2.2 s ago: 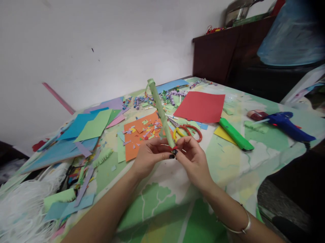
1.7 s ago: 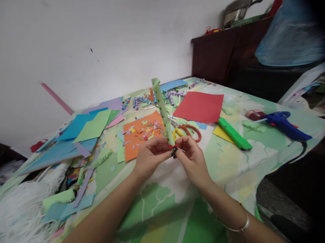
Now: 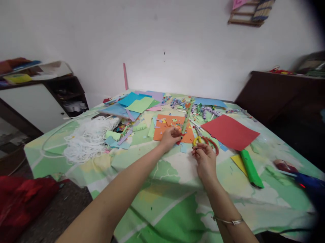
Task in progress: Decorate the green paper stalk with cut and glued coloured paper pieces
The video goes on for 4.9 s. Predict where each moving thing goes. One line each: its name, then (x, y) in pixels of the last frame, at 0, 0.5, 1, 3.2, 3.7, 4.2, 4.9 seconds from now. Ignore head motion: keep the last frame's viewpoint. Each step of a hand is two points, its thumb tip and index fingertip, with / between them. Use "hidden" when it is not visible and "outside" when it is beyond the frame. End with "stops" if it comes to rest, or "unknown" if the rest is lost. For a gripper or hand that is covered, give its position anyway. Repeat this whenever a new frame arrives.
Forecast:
green paper stalk: (186, 121) (185, 118) (175, 113) (162, 121) (156, 117) stops
red paper sheet: (230, 132) (230, 132) (230, 132) (234, 129) hidden hidden (247, 124)
left hand: (182, 139)/(180, 135) (182, 137)/(178, 135) (178, 131)/(172, 129) (153, 130)/(152, 129) (151, 126)/(149, 125) (147, 122)/(146, 122) (147, 109)/(147, 107)
right hand: (196, 149)/(199, 146) (196, 148)/(199, 145) (197, 155)/(195, 148) (263, 120)/(267, 122) unknown

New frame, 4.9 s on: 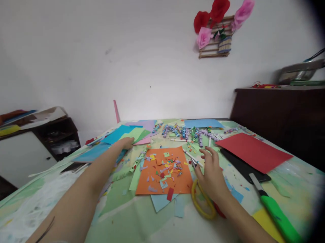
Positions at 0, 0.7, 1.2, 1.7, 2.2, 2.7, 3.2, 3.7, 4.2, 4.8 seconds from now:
pink paper sheet: (144, 140) (146, 140) (140, 126) (135, 124) (178, 160) (175, 173) (171, 167) (168, 166) (166, 195) (164, 197)
green utility knife: (277, 213) (277, 213) (277, 213) (277, 213) (277, 213) (277, 213) (277, 213) (277, 213) (277, 213) (292, 234)
light green paper sheet: (133, 134) (125, 139) (122, 139) (119, 138) stops
left hand: (135, 144)/(135, 141) (139, 145)/(141, 144) (135, 124)/(134, 123) (129, 107)/(129, 105) (185, 177)/(189, 171) (181, 203)/(181, 200) (168, 186)/(168, 183) (152, 173)/(153, 170) (147, 240)/(151, 223) (142, 225)/(146, 214)
right hand: (200, 165)/(198, 152) (195, 169)/(193, 156) (199, 171)/(194, 160) (198, 173)/(195, 169) (198, 180)/(197, 177) (199, 184)/(206, 171) (192, 180)/(187, 177) (194, 170)/(193, 170) outside/(190, 242) (250, 221)/(245, 207)

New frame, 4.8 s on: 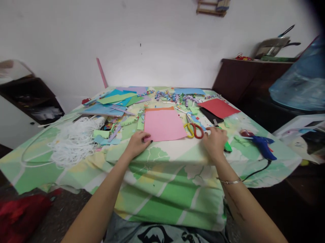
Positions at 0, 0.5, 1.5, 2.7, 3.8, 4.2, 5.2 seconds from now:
green utility knife: (224, 141) (214, 142) (194, 144) (194, 142) (191, 143) (190, 143) (189, 145)
left hand: (151, 140)/(152, 137) (153, 142)/(155, 139) (155, 141)/(165, 142) (154, 141)/(167, 140) (157, 139)/(167, 137) stops

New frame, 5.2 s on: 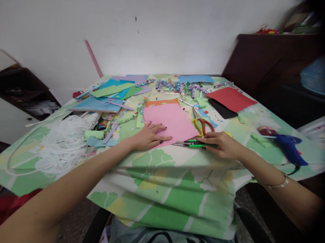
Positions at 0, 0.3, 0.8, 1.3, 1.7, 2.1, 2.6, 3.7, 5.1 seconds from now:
green utility knife: (197, 144) (195, 145) (194, 144) (193, 144) (192, 146) (192, 146) (192, 148) (187, 150) (181, 151)
left hand: (161, 140)/(172, 138) (161, 141)/(172, 139) (161, 141)/(172, 139) (159, 143)/(165, 142) (157, 142)/(165, 144) (155, 142)/(163, 146) (154, 142)/(162, 146) (156, 144)/(156, 144) (150, 144)/(151, 145)
right hand: (205, 146)/(194, 140) (204, 146)/(193, 141) (204, 146)/(192, 140) (204, 147)/(192, 140) (203, 148)/(191, 142) (203, 149)/(191, 142) (202, 151)/(191, 144) (197, 152)/(188, 145) (192, 154)/(183, 146)

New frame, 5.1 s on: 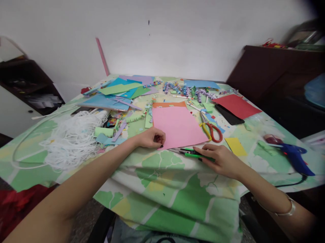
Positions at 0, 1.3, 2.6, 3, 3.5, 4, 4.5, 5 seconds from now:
pink paper sheet: (178, 126) (178, 126) (178, 126) (178, 126) (179, 125) (179, 125) (195, 102) (237, 96)
green utility knife: (193, 154) (192, 155) (188, 156) (192, 163) (248, 140) (238, 135) stops
pink paper strip: hidden hidden hidden hidden hidden (176, 146) (178, 127) (175, 126)
left hand: (160, 146)/(162, 146) (159, 144)/(163, 146) (159, 144)/(162, 146) (162, 144)/(163, 144) (168, 148)/(169, 145) (167, 146)/(168, 145) (171, 125)/(172, 127) (176, 124)/(176, 122)
right hand: (203, 158)/(193, 149) (200, 159)/(190, 150) (196, 160)/(186, 151) (202, 166)/(191, 156) (256, 147)/(257, 142) (201, 126)/(201, 121) (214, 99)/(213, 100) (241, 101)/(239, 102)

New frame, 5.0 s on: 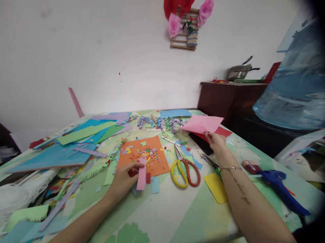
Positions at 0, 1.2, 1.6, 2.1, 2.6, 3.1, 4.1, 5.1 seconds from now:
pink paper strip: (142, 173) (143, 177) (143, 178) stops
black smartphone: (201, 142) (190, 141) (190, 141) (189, 141) (192, 144) stops
left hand: (143, 172)/(144, 166) (143, 175)/(146, 170) (143, 175)/(145, 171) stops
right hand: (208, 128)/(208, 129) (188, 146)/(196, 137) (187, 145)/(195, 137) (186, 145)/(194, 137) (196, 147)/(197, 137) (202, 138)/(200, 138) (202, 142)/(198, 143) (201, 140)/(199, 142)

